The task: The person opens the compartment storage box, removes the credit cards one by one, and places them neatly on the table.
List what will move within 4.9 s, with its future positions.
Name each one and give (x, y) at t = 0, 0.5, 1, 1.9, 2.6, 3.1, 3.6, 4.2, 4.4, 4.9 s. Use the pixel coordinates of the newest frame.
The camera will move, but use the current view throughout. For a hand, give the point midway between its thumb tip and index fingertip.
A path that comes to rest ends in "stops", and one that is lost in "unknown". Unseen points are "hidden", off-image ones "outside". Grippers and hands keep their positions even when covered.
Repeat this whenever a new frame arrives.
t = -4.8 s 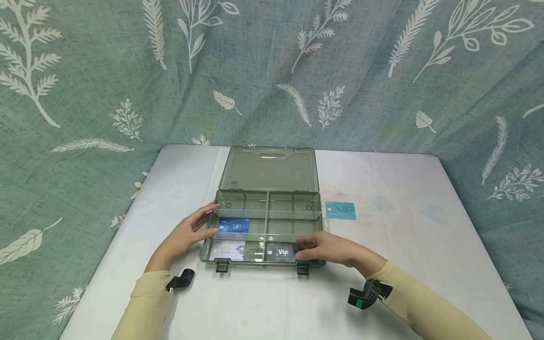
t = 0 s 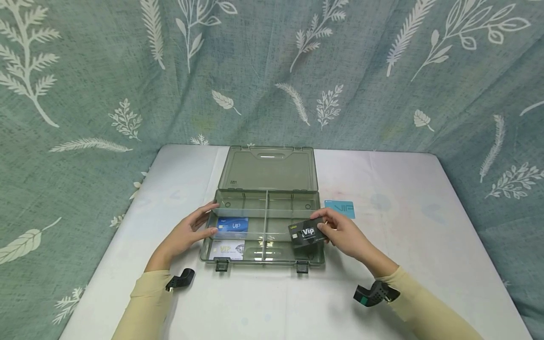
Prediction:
black VIP card: (307, 232) (329, 223) (345, 216) (368, 209) stops
right hand: (304, 221) (326, 215) (343, 208) (366, 201) (365, 203) (364, 205) (366, 205) (360, 205) (354, 205) (337, 208)

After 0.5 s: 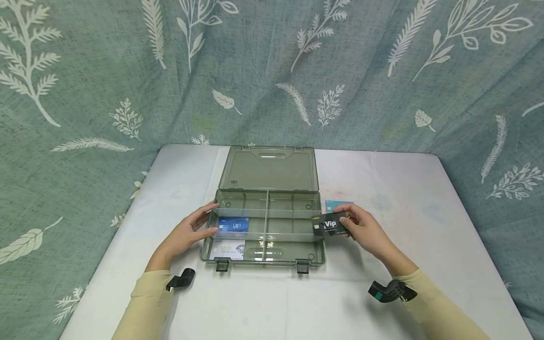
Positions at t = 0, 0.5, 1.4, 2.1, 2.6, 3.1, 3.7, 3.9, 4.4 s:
black VIP card: (330, 224) (346, 217) (369, 209) stops
right hand: (326, 215) (344, 208) (367, 201) (366, 203) (365, 205) (366, 205) (360, 205) (354, 205) (338, 208)

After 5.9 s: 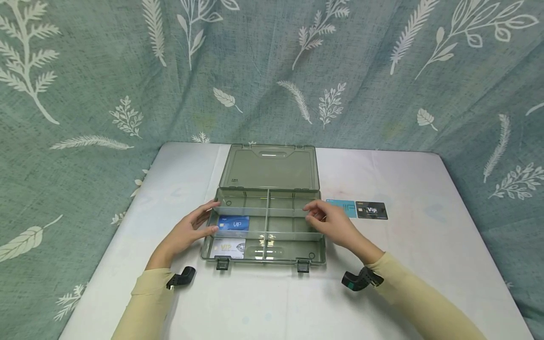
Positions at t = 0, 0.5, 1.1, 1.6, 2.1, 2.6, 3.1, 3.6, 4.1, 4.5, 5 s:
right hand: (295, 214) (276, 212) (249, 214) (234, 214) (228, 220) (228, 219) (231, 214) (228, 211) (220, 210) (216, 213) (218, 214)

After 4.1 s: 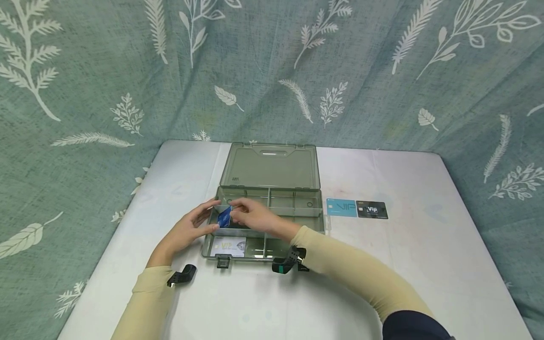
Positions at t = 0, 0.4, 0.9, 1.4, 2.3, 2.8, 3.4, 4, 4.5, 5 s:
dark blue VIP card: (225, 217) (226, 217) (227, 217) (228, 218) (244, 217) (259, 217) (273, 218) (287, 218) (304, 218) (322, 216)
right hand: (221, 209) (217, 212) (219, 213) (221, 213) (238, 210) (253, 211) (270, 210) (284, 211) (300, 210) (319, 208)

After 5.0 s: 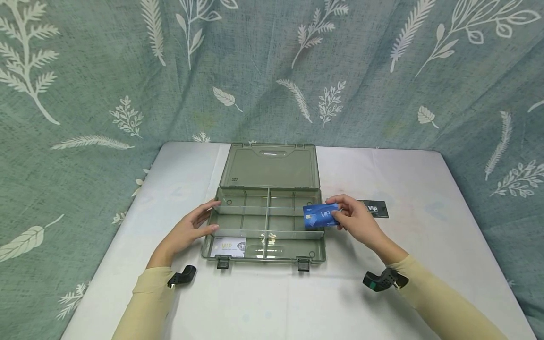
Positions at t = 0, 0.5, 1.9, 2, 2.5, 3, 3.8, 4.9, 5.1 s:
dark blue VIP card: (321, 215) (343, 215) (344, 227) (344, 227) (344, 226) (343, 226) stops
right hand: (319, 208) (341, 207) (338, 222) (338, 222) (336, 222) (337, 224) (339, 223) (323, 217) (316, 216)

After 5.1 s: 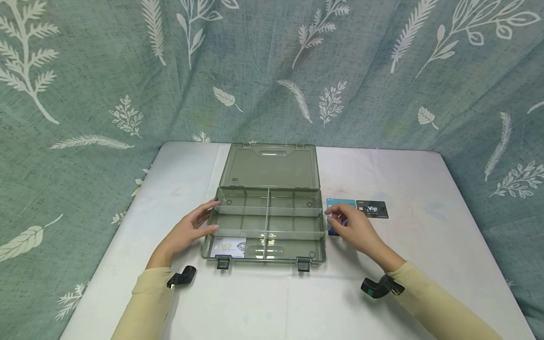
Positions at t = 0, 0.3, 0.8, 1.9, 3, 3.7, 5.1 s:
right hand: (316, 216) (307, 217) (289, 220) (243, 230) (230, 238) (228, 239) (215, 233)

